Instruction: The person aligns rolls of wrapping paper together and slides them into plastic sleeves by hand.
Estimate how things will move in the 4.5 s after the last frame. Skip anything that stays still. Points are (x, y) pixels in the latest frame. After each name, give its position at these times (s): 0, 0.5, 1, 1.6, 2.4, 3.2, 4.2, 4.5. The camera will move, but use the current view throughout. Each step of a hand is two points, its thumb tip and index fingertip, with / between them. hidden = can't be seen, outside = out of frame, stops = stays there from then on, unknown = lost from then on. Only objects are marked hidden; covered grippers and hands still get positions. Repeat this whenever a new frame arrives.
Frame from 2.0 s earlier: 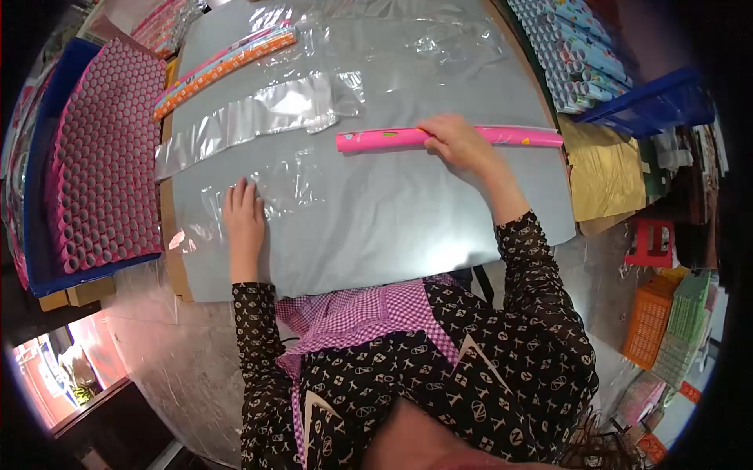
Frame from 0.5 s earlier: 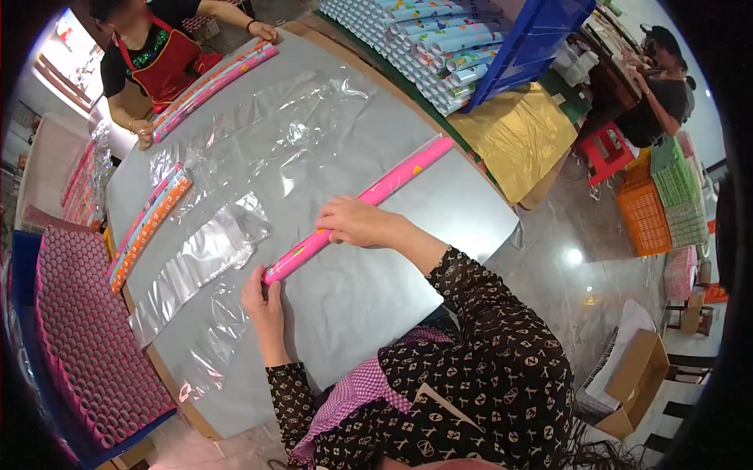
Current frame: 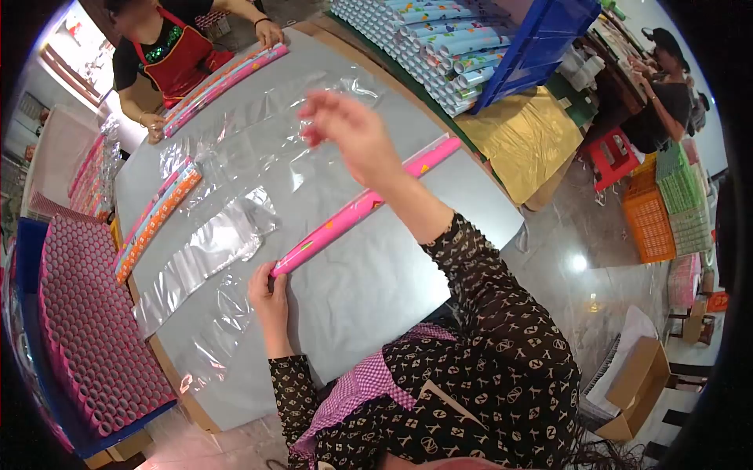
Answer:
pink wrapping paper roll: (365, 206) (366, 205) (369, 203) (371, 204) (370, 205) (370, 203) (347, 218) (347, 217)
light blue wrapping paper roll: hidden hidden hidden (471, 47) (471, 49) (469, 36) (361, 238) (373, 235)
right hand: (316, 122)/(306, 95) (373, 39)/(375, 31) (477, 34)/(479, 34) (460, 29)/(482, 34) (462, 35)/(479, 39) (452, 41)/(457, 38) (457, 214)/(436, 201) (462, 202)/(440, 192)

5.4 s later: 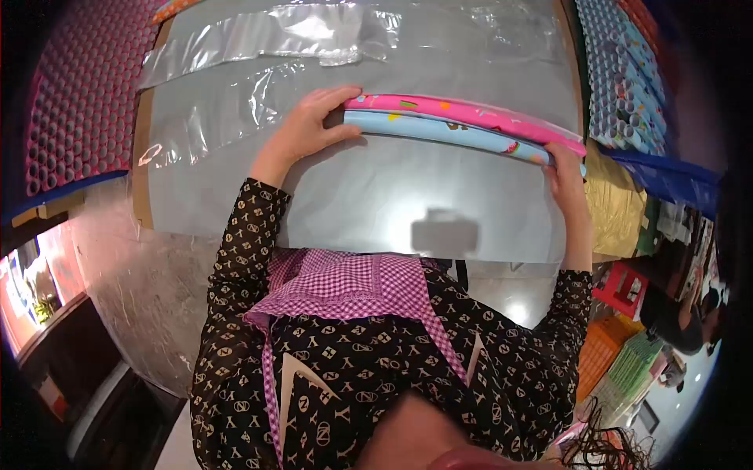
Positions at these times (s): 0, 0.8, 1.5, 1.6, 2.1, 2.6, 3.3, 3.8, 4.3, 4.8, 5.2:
pink wrapping paper roll: (480, 116) (481, 113) (481, 112) (479, 114) (479, 114) (481, 113) (494, 120) (496, 119) (492, 118) (481, 115) (482, 116)
light blue wrapping paper roll: (471, 136) (474, 134) (474, 133) (473, 134) (478, 132) (478, 133) (493, 137) (494, 136) (488, 137) (474, 136) (477, 136)
right hand: (549, 169)/(548, 146) (503, 160)/(513, 130) (490, 150)/(499, 117) (483, 150)/(495, 105) (441, 154)/(437, 83) (436, 148)/(436, 99) (433, 148)/(431, 103) (434, 148)/(432, 103) (569, 58)/(558, 55) (617, 86)/(613, 84) (620, 86)/(616, 84)

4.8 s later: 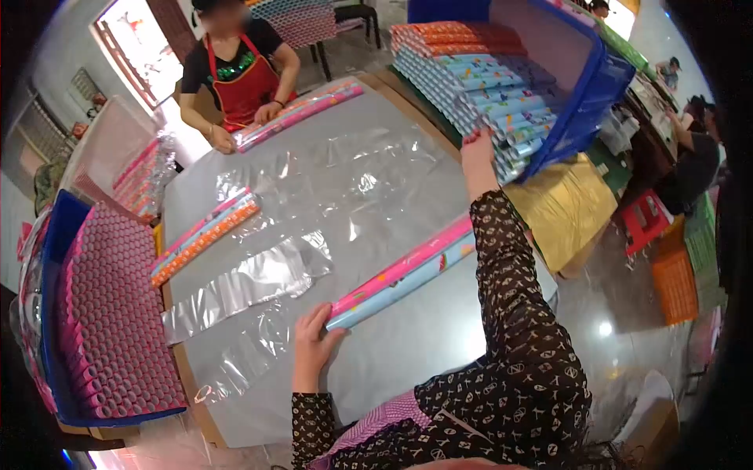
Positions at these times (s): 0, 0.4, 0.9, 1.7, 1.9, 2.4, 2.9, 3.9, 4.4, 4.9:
right hand: (484, 126)/(481, 129) (486, 122)/(481, 126) (485, 122)/(485, 126) (489, 120)/(484, 120) (488, 118)/(485, 120) (486, 120)/(480, 120) (456, 131)/(447, 127) (494, 129)/(473, 119) (492, 129)/(470, 122) (484, 130)/(466, 123)

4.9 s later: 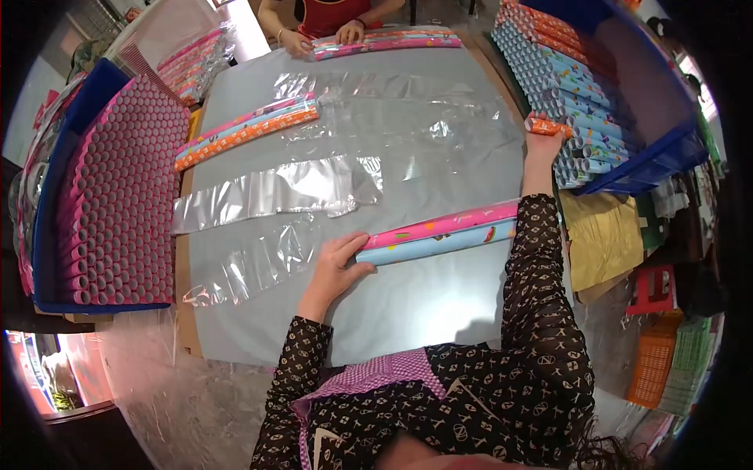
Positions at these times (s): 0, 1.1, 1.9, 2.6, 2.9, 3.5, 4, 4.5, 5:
pink wrapping paper roll: (453, 222) (464, 222) (476, 218) (470, 220) (464, 221) (456, 223) stops
light blue wrapping paper roll: (453, 241) (463, 241) (473, 236) (471, 236) (464, 240) (456, 242) stops
orange patterned wrapping paper roll: (555, 128) (542, 129) (514, 152) (489, 139) (500, 123) (469, 274) (464, 254) stops
left hand: (372, 268)/(367, 237) (369, 268)/(366, 238) (369, 267)/(365, 237) (369, 267)/(364, 236) (370, 267)/(363, 237) (368, 267)/(362, 235) (367, 266)/(364, 234) (368, 267)/(365, 234) (358, 255)/(364, 235)
right hand: (562, 131)/(548, 117) (529, 128)/(512, 114) (484, 163)/(464, 152) (458, 232)/(434, 227) (501, 262)/(494, 256) (551, 272)/(551, 256) (545, 246)/(543, 230) stops

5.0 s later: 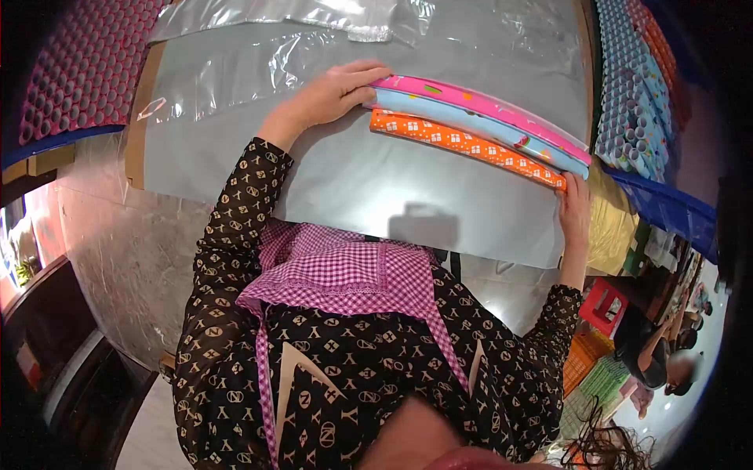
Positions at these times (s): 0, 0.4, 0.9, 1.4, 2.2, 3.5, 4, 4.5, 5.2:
pink wrapping paper roll: (499, 110) (500, 109) (501, 112) (501, 107) (499, 108) (510, 111) (514, 113) stops
light blue wrapping paper roll: (489, 128) (490, 127) (493, 128) (492, 125) (492, 123) (503, 126) (507, 129) stops
orange patterned wrapping paper roll: (476, 147) (472, 143) (472, 142) (474, 142) (489, 144) (500, 146) (501, 148) stops
left hand: (371, 92)/(387, 72) (372, 93)/(389, 72) (373, 96)/(388, 74) (376, 146)/(391, 74) (377, 129)/(391, 73) stops
right hand: (559, 191)/(566, 173) (558, 188)/(566, 171) (557, 184)/(565, 167) (559, 180)/(568, 166) (466, 162)/(476, 128) (408, 148)/(408, 75) (404, 148)/(414, 79) (405, 146)/(416, 79) (406, 141)/(416, 79)

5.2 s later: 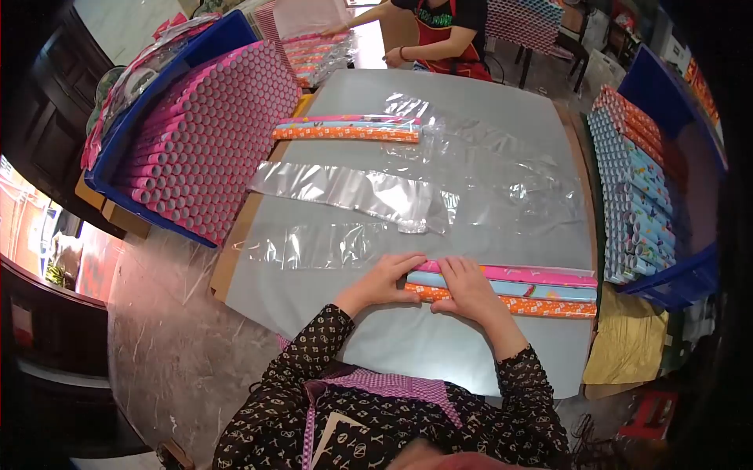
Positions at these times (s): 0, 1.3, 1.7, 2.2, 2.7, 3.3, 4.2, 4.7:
pink wrapping paper roll: (515, 274) (494, 275) (497, 276) (501, 277) (510, 277) (504, 278) stops
light blue wrapping paper roll: (512, 288) (493, 289) (495, 289) (499, 292) (505, 293) (500, 293) stops
orange patterned wrapping paper roll: (509, 305) (491, 303) (493, 304) (497, 306) stops
clear plastic sleeve: (318, 246) (318, 246) (299, 250) (305, 254) stops
left hand: (418, 302)/(424, 258) (385, 282)/(381, 260) (355, 286)/(349, 271) (384, 282)/(374, 257) (419, 300)/(416, 260) (395, 275)/(380, 253) (376, 271)/(376, 266) (375, 272)/(372, 269)

